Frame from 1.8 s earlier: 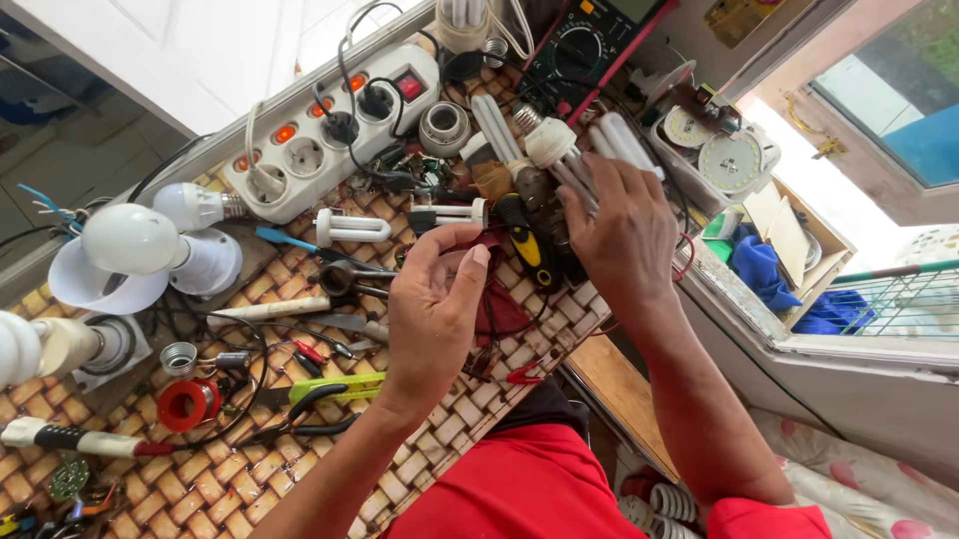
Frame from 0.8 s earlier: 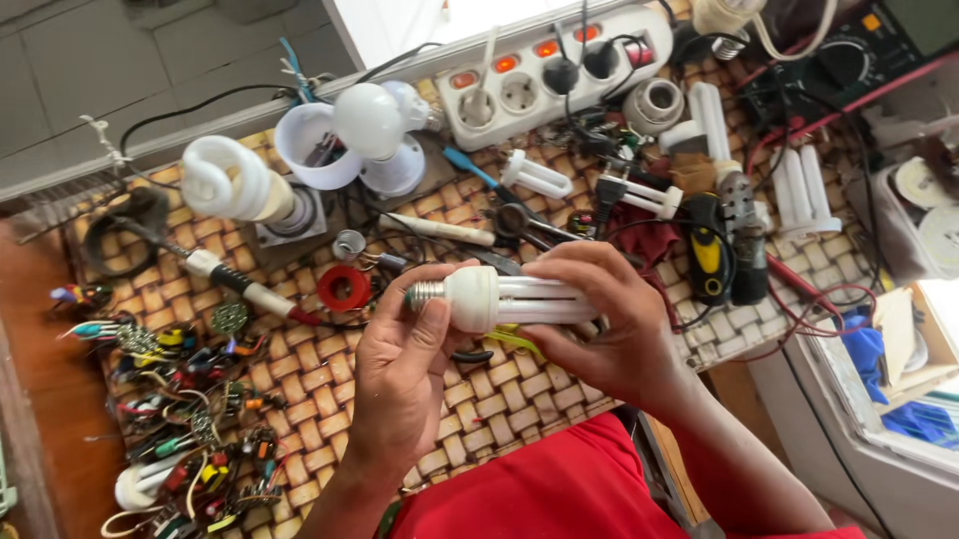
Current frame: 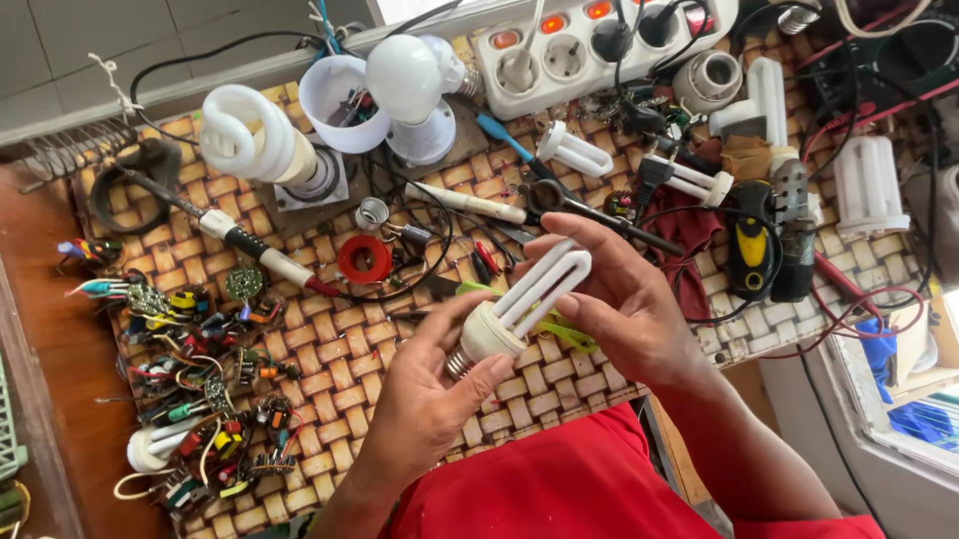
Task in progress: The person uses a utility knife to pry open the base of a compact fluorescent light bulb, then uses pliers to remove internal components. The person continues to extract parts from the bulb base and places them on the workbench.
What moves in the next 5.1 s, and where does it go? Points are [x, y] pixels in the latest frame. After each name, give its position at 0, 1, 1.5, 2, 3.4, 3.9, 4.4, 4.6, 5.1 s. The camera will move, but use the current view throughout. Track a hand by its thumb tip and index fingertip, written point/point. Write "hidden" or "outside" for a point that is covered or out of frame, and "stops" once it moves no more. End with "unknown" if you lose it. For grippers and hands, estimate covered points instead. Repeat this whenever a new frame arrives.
white U-tube compact fluorescent bulb: [517, 311] [384, 332] [422, 438] [388, 419] [401, 419] [401, 418] [412, 431] [413, 428] [429, 426]
wooden-handled knife: [517, 235] [517, 235] [517, 235] [541, 253] [403, 407] [409, 405] [429, 427] [432, 423] [444, 426]
metal bulb screw cap: [460, 362] [468, 349] [463, 379] [385, 370] [418, 401] [420, 403] [429, 418] [431, 416] [443, 416]
left hand: [508, 361]/[493, 296] [433, 367]/[416, 304] [446, 424]/[487, 362] [384, 392]/[419, 370] [442, 433]/[440, 393] [447, 434]/[444, 398] [470, 438]/[442, 418] [473, 440]/[451, 407] [490, 443]/[447, 398]
right hand: [558, 299]/[549, 222] [464, 374]/[467, 330] [482, 386]/[454, 361] [562, 272]/[562, 233] [462, 415]/[430, 376] [467, 421]/[436, 376] [481, 433]/[448, 390] [482, 441]/[449, 388] [493, 439]/[459, 394]

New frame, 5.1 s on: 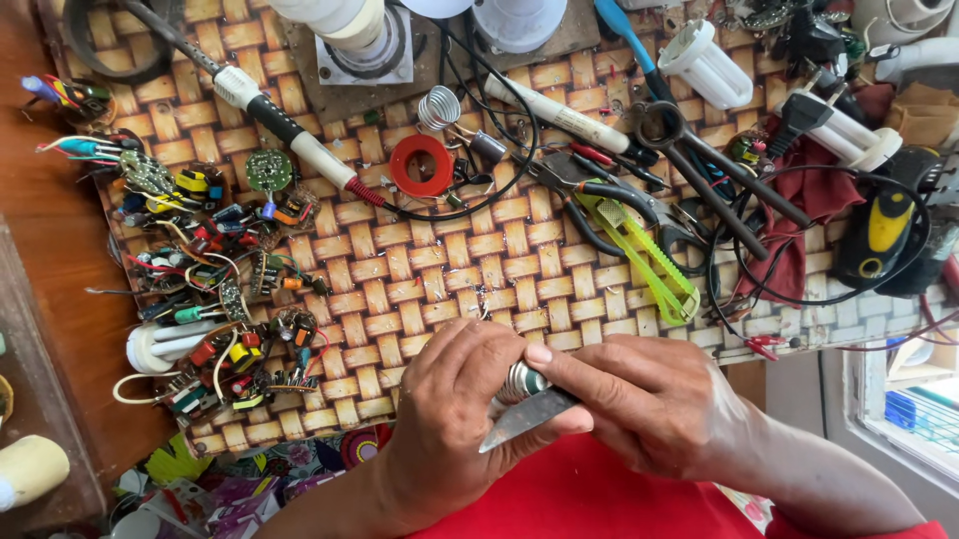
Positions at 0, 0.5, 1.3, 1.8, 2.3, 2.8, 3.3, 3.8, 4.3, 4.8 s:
white U-tube compact fluorescent bulb: [508, 389] [509, 391] [517, 388] [516, 386] [525, 388] [521, 393] [523, 401] [521, 381] [508, 342] [502, 367]
wooden-handled knife: [548, 404] [550, 406] [556, 407] [554, 400] [550, 409] [545, 416] [547, 422] [530, 401] [519, 343] [523, 373]
metal bulb screw cap: [526, 380] [528, 382] [533, 381] [532, 377] [536, 383] [530, 390] [532, 397] [527, 376] [515, 326] [513, 358]
left hand: [588, 425]/[528, 359] [585, 415]/[537, 364] [595, 423]/[542, 361] [590, 412]/[542, 357] [589, 408]/[536, 362] [586, 412]/[530, 377] [588, 420]/[532, 387] [572, 408]/[525, 361] [551, 356]/[517, 320] [568, 379]/[531, 357]
right hand: [575, 412]/[539, 354] [578, 406]/[540, 353] [583, 411]/[548, 354] [581, 408]/[545, 348] [578, 409]/[541, 354] [573, 413]/[539, 359] [573, 422]/[541, 363] [557, 407]/[533, 346] [551, 345]/[522, 300] [553, 367]/[513, 323]

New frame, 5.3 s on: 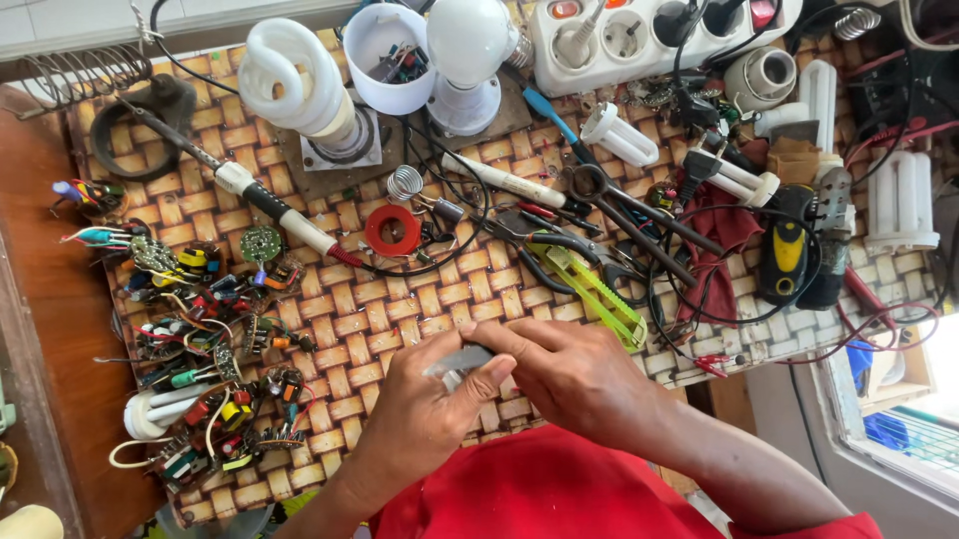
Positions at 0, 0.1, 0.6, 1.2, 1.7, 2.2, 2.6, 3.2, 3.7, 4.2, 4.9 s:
white U-tube compact fluorescent bulb: [453, 380] [452, 382] [448, 368] [453, 366] [433, 401] [431, 410] [445, 401] [483, 380] [489, 361] [488, 378] [445, 373]
wooden-handled knife: [472, 358] [470, 359] [472, 344] [470, 342] [487, 292] [526, 268] [514, 299] [536, 310] stops
dark metal ring-jaw pliers: [631, 217] [631, 217] [631, 217] [631, 217] [631, 217] [631, 217] [631, 217] [619, 207] [693, 204] [560, 339] [617, 235]
metal bulb screw cap: hidden hidden hidden [460, 355] [422, 333] [424, 344] [424, 326] [471, 314] [498, 323] [504, 345] [450, 344]
left hand: [505, 362]/[481, 378] [503, 366]/[483, 377] [507, 353]/[487, 333] [497, 346]/[490, 354] [433, 331]/[451, 347] [457, 366]/[451, 343] [447, 346]/[457, 332] [520, 363]/[497, 325] [536, 378]/[500, 314] [534, 381]/[491, 325] [489, 377]/[476, 340]
right hand: [507, 363]/[473, 328] [507, 362]/[471, 333] [505, 348]/[475, 318] [513, 356]/[480, 322] [503, 309]/[493, 273] [536, 296]/[535, 234] [520, 319]/[521, 274] [610, 212]/[643, 221] [703, 245]/[680, 214] [581, 358]/[563, 347] [620, 257]/[618, 229]

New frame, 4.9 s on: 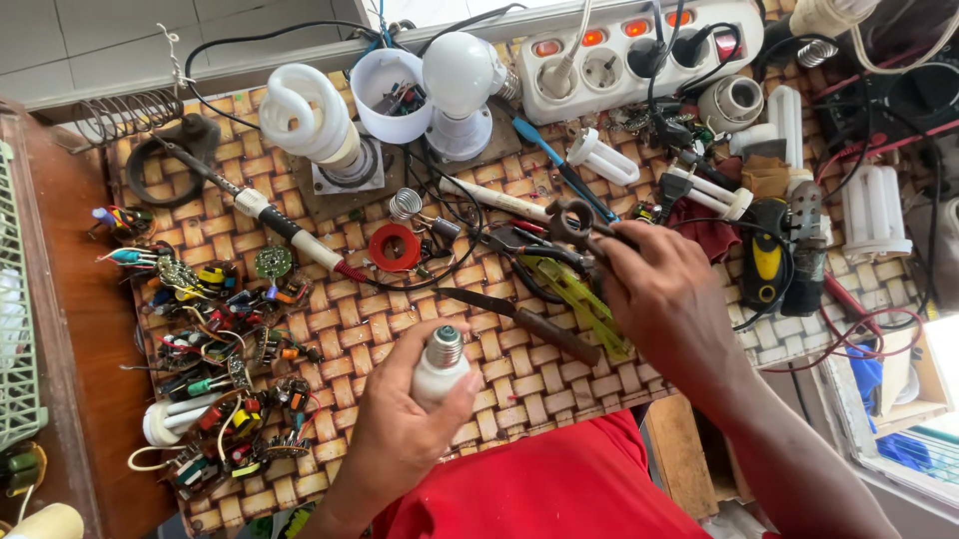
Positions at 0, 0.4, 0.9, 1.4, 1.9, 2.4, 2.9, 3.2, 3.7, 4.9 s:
white U-tube compact fluorescent bulb: [439, 374] [412, 383] [414, 403] [420, 399] [435, 393] [437, 396] [441, 395] [440, 394] [439, 390] [440, 345]
wooden-handled knife: [520, 316] [520, 316] [511, 302] [490, 395] [496, 394] [495, 396] [489, 389] [488, 391] [493, 414] [568, 383]
dark metal ring-jaw pliers: [596, 244] [604, 234] [600, 238] [600, 238] [600, 238] [600, 238] [600, 238] [600, 238] [600, 238] [625, 230]
metal bulb screw cap: [444, 347] [418, 356] [425, 390] [430, 392] [442, 387] [445, 391] [448, 389] [448, 389] [447, 384] [453, 318]
left hand: [480, 378]/[468, 344] [445, 365]/[444, 358] [471, 398]/[456, 378] [481, 417]/[452, 376] [493, 413]/[452, 370] [494, 412]/[456, 381] [496, 405]/[458, 380] [492, 400]/[461, 377] [494, 426]/[461, 376] [490, 358]/[458, 328]
right hand: [601, 265]/[598, 239] [583, 252]/[606, 223] [516, 314]/[517, 296] [504, 411]/[455, 385] [512, 406]/[457, 376] [514, 411]/[459, 372] [497, 395]/[474, 396] [504, 393]/[484, 382] [509, 409]/[481, 389] [606, 271]/[611, 262]

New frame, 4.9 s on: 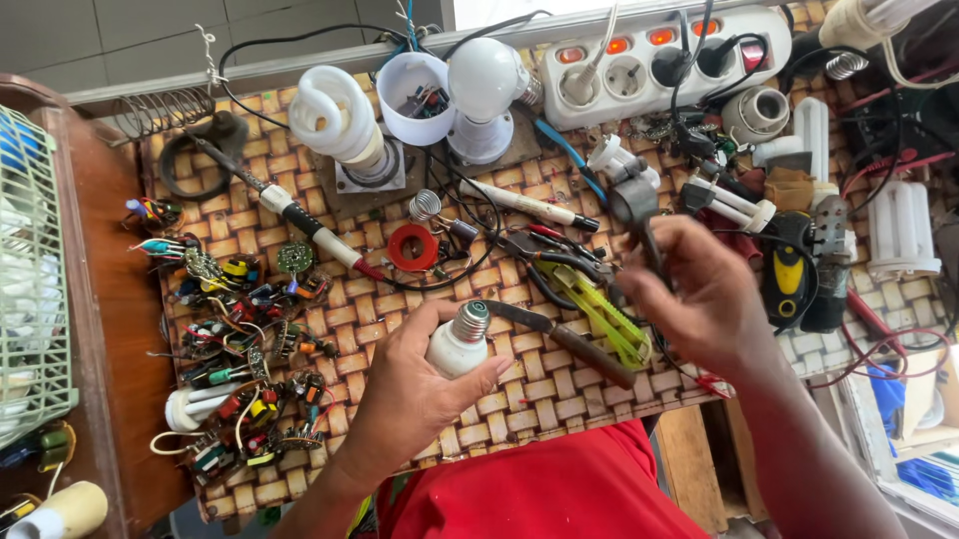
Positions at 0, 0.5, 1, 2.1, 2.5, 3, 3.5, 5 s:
white U-tube compact fluorescent bulb: [457, 347] [476, 356] [459, 362] [458, 385] [470, 346] [464, 364] [447, 400] [457, 377]
dark metal ring-jaw pliers: [647, 240] [545, 332] [524, 338] [500, 362] [494, 330] [489, 339] [496, 351] [572, 273]
metal bulb screw cap: [470, 320] [493, 327] hidden [491, 345] [488, 305] [484, 318] [490, 330] [476, 362]
left hand: [506, 362]/[475, 331] [526, 374]/[491, 322] [513, 376]/[498, 345] [512, 423]/[485, 403] [509, 351]/[490, 308] [505, 370]/[479, 328] [483, 406]/[495, 372] [499, 382]/[471, 345]
right hand: [627, 280]/[632, 271] [544, 344]/[535, 327] [543, 339]/[510, 325] [524, 354]/[498, 315] [522, 317]/[493, 289] [518, 330]/[490, 298] [514, 339]/[491, 301] [476, 392]/[460, 351]

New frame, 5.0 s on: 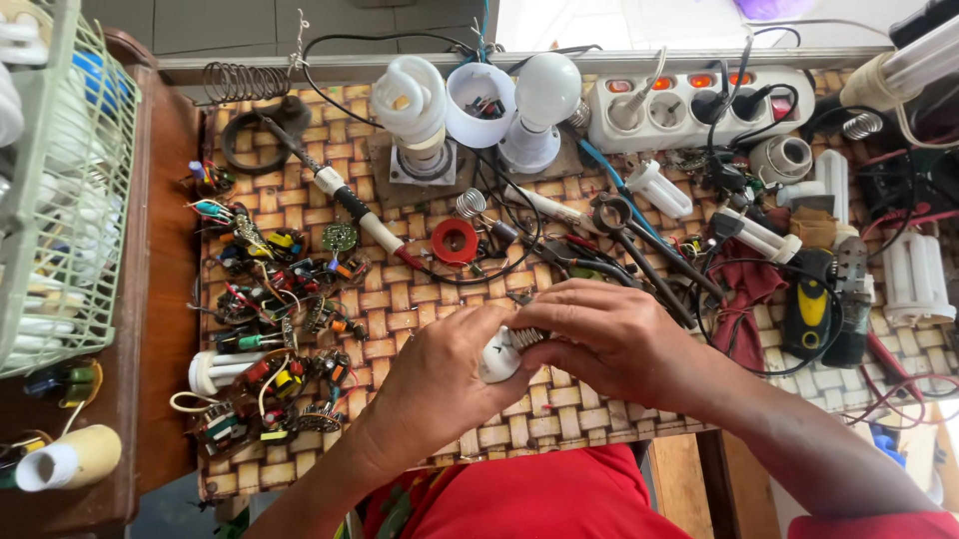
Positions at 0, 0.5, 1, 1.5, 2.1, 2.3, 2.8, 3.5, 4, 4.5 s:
white U-tube compact fluorescent bulb: [499, 356] [494, 360] [472, 362] [480, 361] [484, 368] [496, 371] [497, 336] [465, 331] [450, 325] [461, 321]
wooden-handled knife: [521, 299] [521, 299] [521, 299] [521, 299] [521, 299] [521, 299] [521, 299] [521, 299] [588, 326] [487, 362]
metal bulb screw cap: [526, 337] [523, 341] [542, 290] [525, 271] stops
left hand: [542, 364]/[515, 327] [539, 380]/[522, 326] [520, 402]/[495, 354] [522, 376]/[487, 322] [525, 376]/[489, 327] [537, 390]/[504, 328] [485, 360]/[479, 300] [475, 389]/[479, 333] [486, 381]/[474, 336] [500, 381]/[481, 340]
right hand: [527, 362]/[515, 321] [512, 377]/[507, 328] [543, 305]/[531, 274] [535, 336]/[527, 302] [533, 335]/[533, 327] [544, 329]/[538, 330] [515, 379]/[511, 311] [649, 275]/[636, 265] [598, 351]/[592, 322] [531, 380]/[507, 347]

